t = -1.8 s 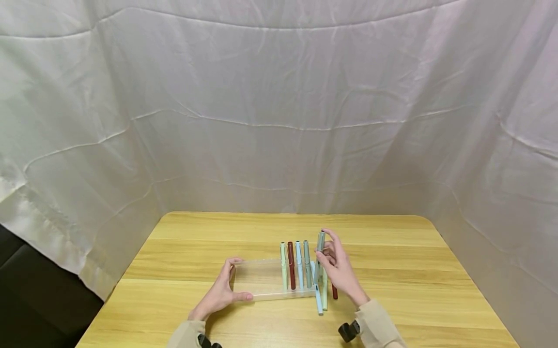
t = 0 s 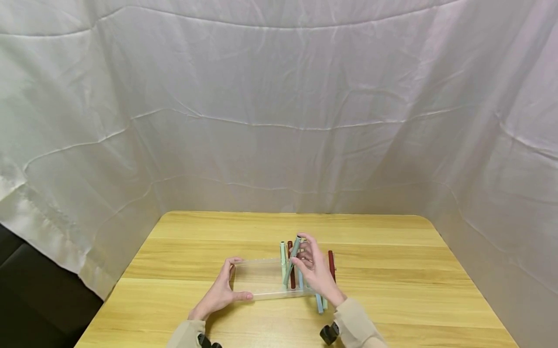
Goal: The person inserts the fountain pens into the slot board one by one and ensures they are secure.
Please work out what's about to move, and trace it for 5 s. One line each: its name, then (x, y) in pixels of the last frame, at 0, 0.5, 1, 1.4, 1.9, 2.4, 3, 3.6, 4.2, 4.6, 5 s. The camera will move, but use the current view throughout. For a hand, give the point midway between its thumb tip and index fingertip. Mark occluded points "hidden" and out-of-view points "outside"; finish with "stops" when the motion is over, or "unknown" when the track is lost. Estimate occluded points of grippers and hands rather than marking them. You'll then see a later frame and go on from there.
gray-blue fountain pen: (292, 260) (283, 264) (279, 267) stops
right hand: (295, 246) (286, 252) (281, 255) (278, 259) (277, 260) (276, 261) (274, 257) (275, 254) (275, 253) (279, 253) (299, 253)

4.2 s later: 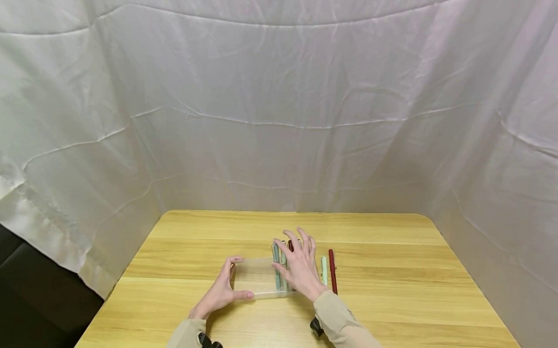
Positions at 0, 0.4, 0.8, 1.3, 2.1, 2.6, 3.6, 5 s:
right hand: (275, 252) (279, 252) (300, 252) (318, 248) (332, 254) stops

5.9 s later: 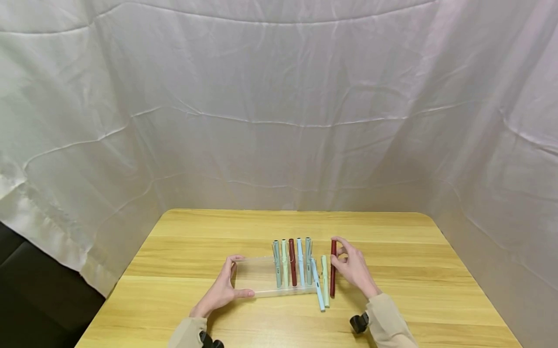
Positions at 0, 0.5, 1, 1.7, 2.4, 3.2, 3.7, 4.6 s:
dark red fountain pen: (333, 269) (336, 267) (332, 264) (324, 261) (310, 263) (289, 261) (278, 261) (272, 264)
right hand: (333, 247) (330, 248) (328, 242) (323, 243) (312, 247) (292, 248) (281, 248) (272, 251)

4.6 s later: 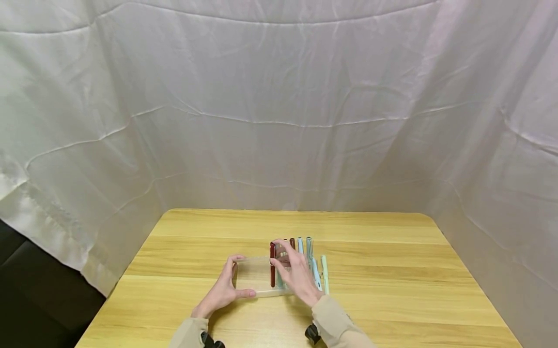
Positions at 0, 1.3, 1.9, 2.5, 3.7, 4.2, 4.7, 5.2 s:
right hand: (273, 251) (271, 256) (271, 251) (269, 251) (276, 254) (290, 255) (307, 254) (324, 256)

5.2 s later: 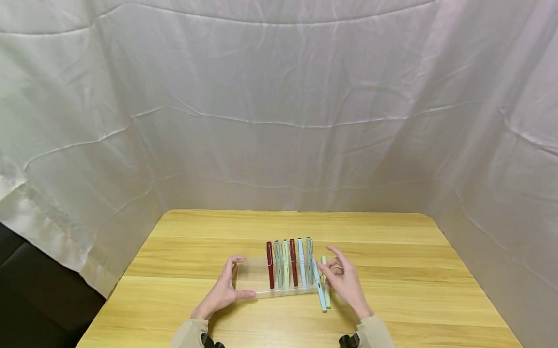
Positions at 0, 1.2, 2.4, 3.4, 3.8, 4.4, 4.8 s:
right hand: (324, 256) (333, 262) (327, 263) stops

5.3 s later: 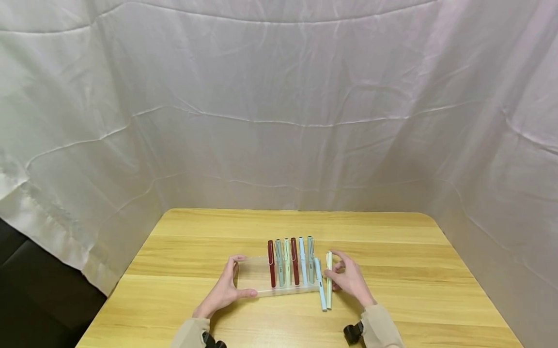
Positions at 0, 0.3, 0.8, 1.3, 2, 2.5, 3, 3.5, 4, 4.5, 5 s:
pale green fountain pen: (330, 280) (329, 277) (325, 274) (315, 270) (299, 266) (289, 264) (281, 264) (272, 264) (268, 265) stops
right hand: (330, 260) (329, 258) (325, 255) (315, 253) (300, 252) (291, 251) (284, 250) (275, 252) (269, 254) (266, 258) (265, 258)

